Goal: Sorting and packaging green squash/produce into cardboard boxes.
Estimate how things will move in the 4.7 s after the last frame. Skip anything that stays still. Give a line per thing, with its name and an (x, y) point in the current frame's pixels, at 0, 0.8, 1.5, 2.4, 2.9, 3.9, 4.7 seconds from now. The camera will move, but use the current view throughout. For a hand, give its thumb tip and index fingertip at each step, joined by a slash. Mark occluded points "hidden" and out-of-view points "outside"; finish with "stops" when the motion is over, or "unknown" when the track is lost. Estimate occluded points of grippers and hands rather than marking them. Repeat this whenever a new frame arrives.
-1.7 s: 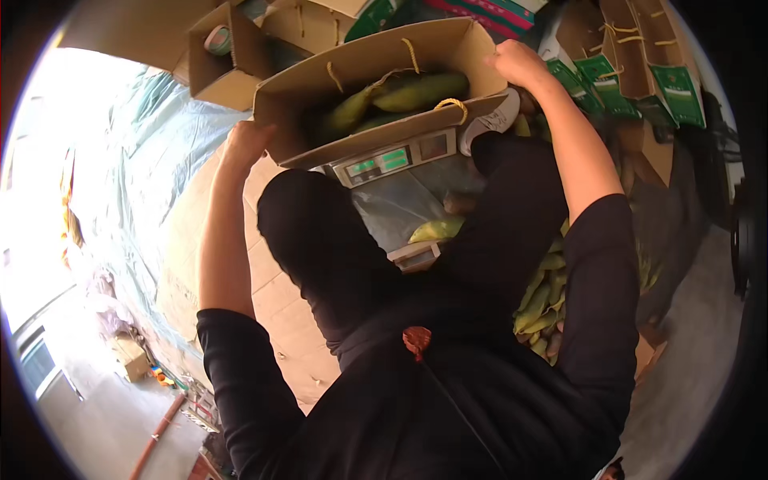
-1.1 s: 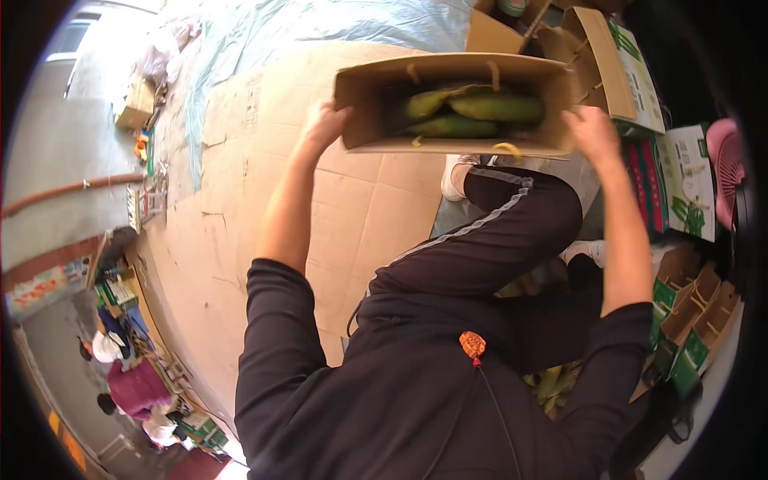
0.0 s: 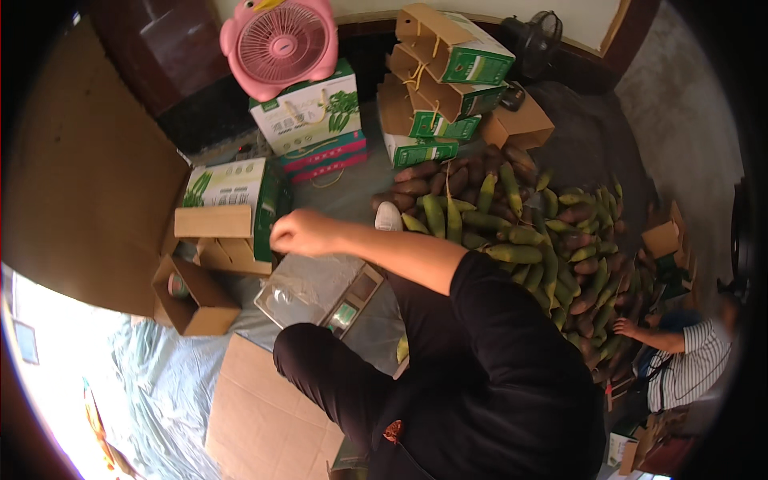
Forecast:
green-printed carton with yellow handles: (456, 46) (457, 48) (461, 57) (369, 167) (298, 262) (300, 269) (299, 269)
left hand: (271, 471)/(261, 472) (264, 322)/(258, 315) (263, 326)/(256, 318) (316, 317)/(308, 292) (291, 335)/(294, 326) (292, 325)/(290, 311) (289, 322)/(293, 313)
right hand: (278, 247)/(279, 245) (453, 78)/(459, 75) (456, 90)/(471, 93) (494, 168)/(483, 154) (355, 186)/(356, 189) (476, 280)/(477, 282) (474, 279)/(470, 285)

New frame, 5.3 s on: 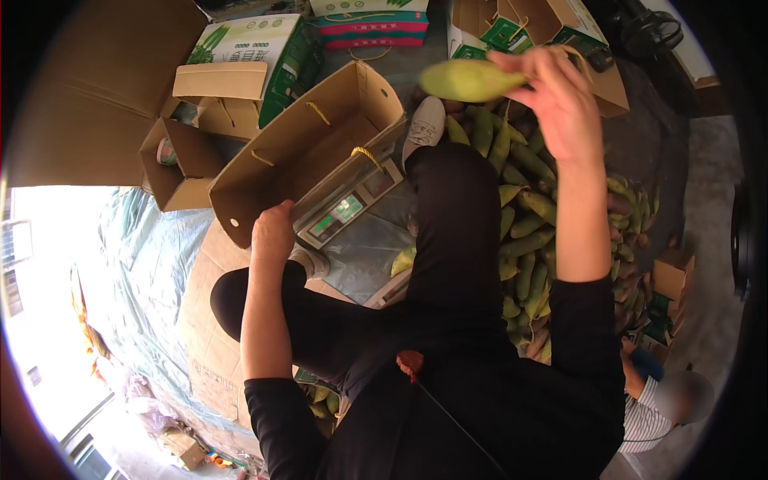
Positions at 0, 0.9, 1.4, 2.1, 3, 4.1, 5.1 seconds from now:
short green radish with thin root: (470, 82) hidden hidden hidden (349, 144) hidden hidden
oblong green radish: hidden hidden (496, 273) (487, 268) (501, 93) hidden hidden
right hand: (547, 55)/(525, 63) (367, 89)/(358, 81) (523, 228)/(525, 230) (492, 267)/(504, 262) (527, 106)/(547, 83) (510, 154)/(512, 156) (520, 198)/(522, 190)

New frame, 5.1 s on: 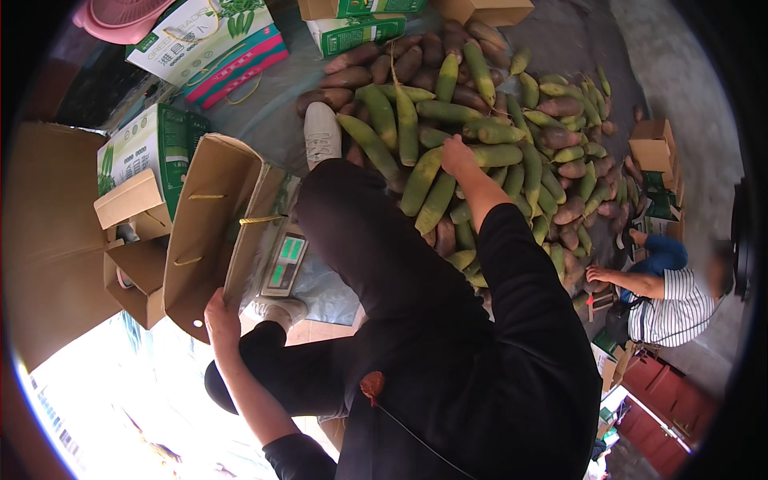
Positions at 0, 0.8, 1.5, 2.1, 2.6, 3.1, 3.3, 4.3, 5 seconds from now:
plump green radish: (420, 180) (424, 179) (176, 165) hidden hidden hidden hidden hidden hidden
thick green radish: (494, 155) (494, 155) (494, 155) (494, 155) (494, 155) (498, 157) (500, 162) (206, 214) (235, 200)
right hand: (450, 156)/(450, 146) (442, 163)/(444, 158) (265, 73)/(264, 60) (183, 254)/(184, 239) (445, 153)/(445, 145) (459, 166)/(457, 157) (463, 172)/(463, 164) (187, 268)/(171, 255) (338, 94)/(340, 86)

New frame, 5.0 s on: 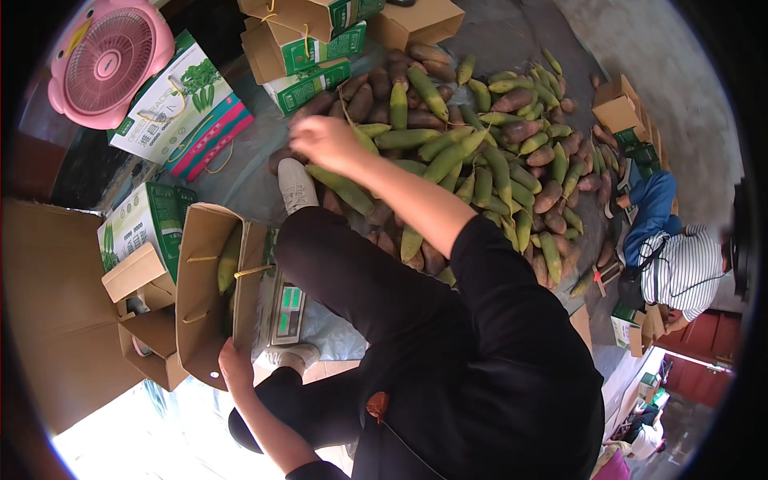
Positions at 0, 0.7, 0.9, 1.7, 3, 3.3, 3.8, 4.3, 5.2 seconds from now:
long green radish with pale tip: (454, 156) (454, 156) (458, 154) (312, 111) hidden hidden hidden hidden hidden
long green radish: (444, 191) (444, 191) (444, 191) (444, 191) (444, 191) (444, 191) (443, 190) (444, 195) (239, 187)
left hand: (242, 347)/(240, 341) (241, 353)/(238, 345) (239, 353)/(238, 347) (242, 355)/(239, 342) (202, 458)/(205, 451) (214, 468)/(215, 459) (210, 428)/(210, 410) (202, 416)/(198, 401) (284, 357)/(244, 344)
right hand: (294, 151)/(295, 143) (458, 153)/(464, 159) (455, 148)/(462, 154) (344, 120)/(351, 84) (430, 234)/(430, 229) (437, 219)/(437, 219) (445, 180)/(458, 169) (436, 184)/(458, 166) (243, 213)/(235, 168)

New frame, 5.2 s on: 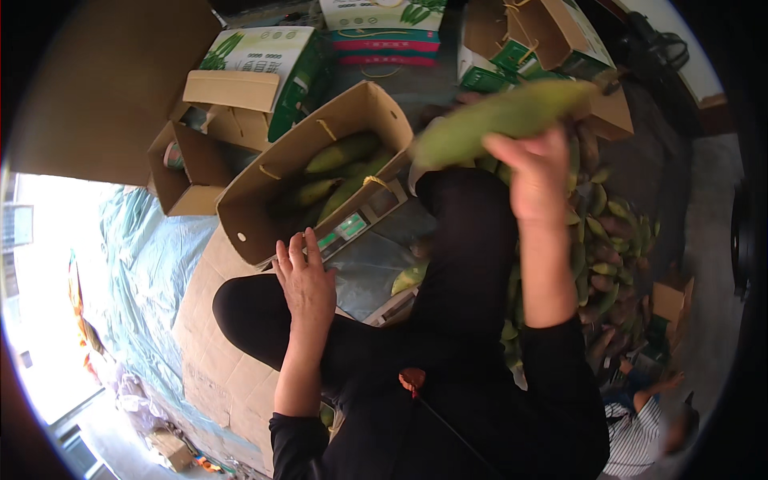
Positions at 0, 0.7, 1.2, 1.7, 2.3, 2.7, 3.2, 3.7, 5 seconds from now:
green-printed carton with yellow handles: (314, 172) (332, 173) (331, 173) (330, 175) (330, 177) (337, 173) (343, 168) (326, 170) (317, 169)
long green radish: (504, 120) (332, 196) hidden hidden hidden hidden hidden hidden hidden
tapered green radish: (535, 265) (535, 265) (535, 265) (535, 265) (535, 265) (535, 265) (535, 265) (535, 265) (533, 245)
right hand: (495, 141)/(514, 106) (510, 169)/(504, 150) (480, 264)/(481, 261) (496, 268)/(495, 266) (472, 273)/(471, 275) (473, 280)/(474, 279) (486, 286)/(486, 285) (514, 278)/(517, 282) (513, 264)/(529, 262)

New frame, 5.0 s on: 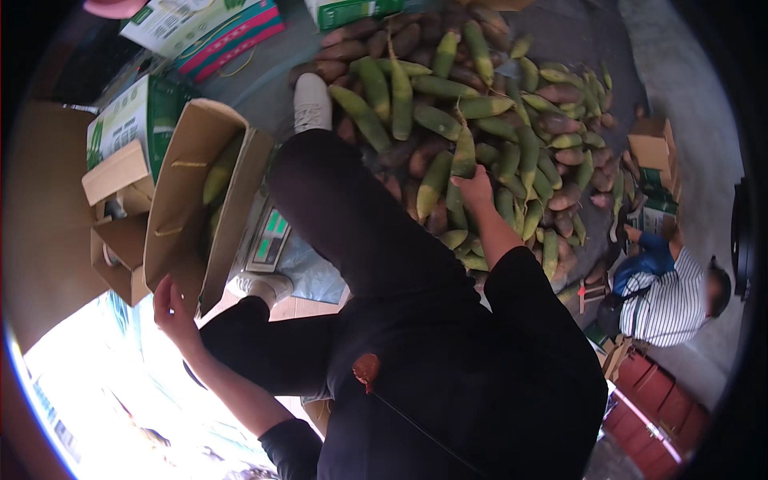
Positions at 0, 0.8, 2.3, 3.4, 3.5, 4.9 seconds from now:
tapered green radish: (463, 152) (467, 188) stops
smooth green radish: (508, 162) (511, 160) (200, 139) (211, 198) stops
right hand: (456, 179)/(473, 169) (499, 161)/(513, 161) (236, 142)/(203, 111) (428, 217)/(429, 219) (427, 219)/(428, 219) (423, 211)/(424, 210)

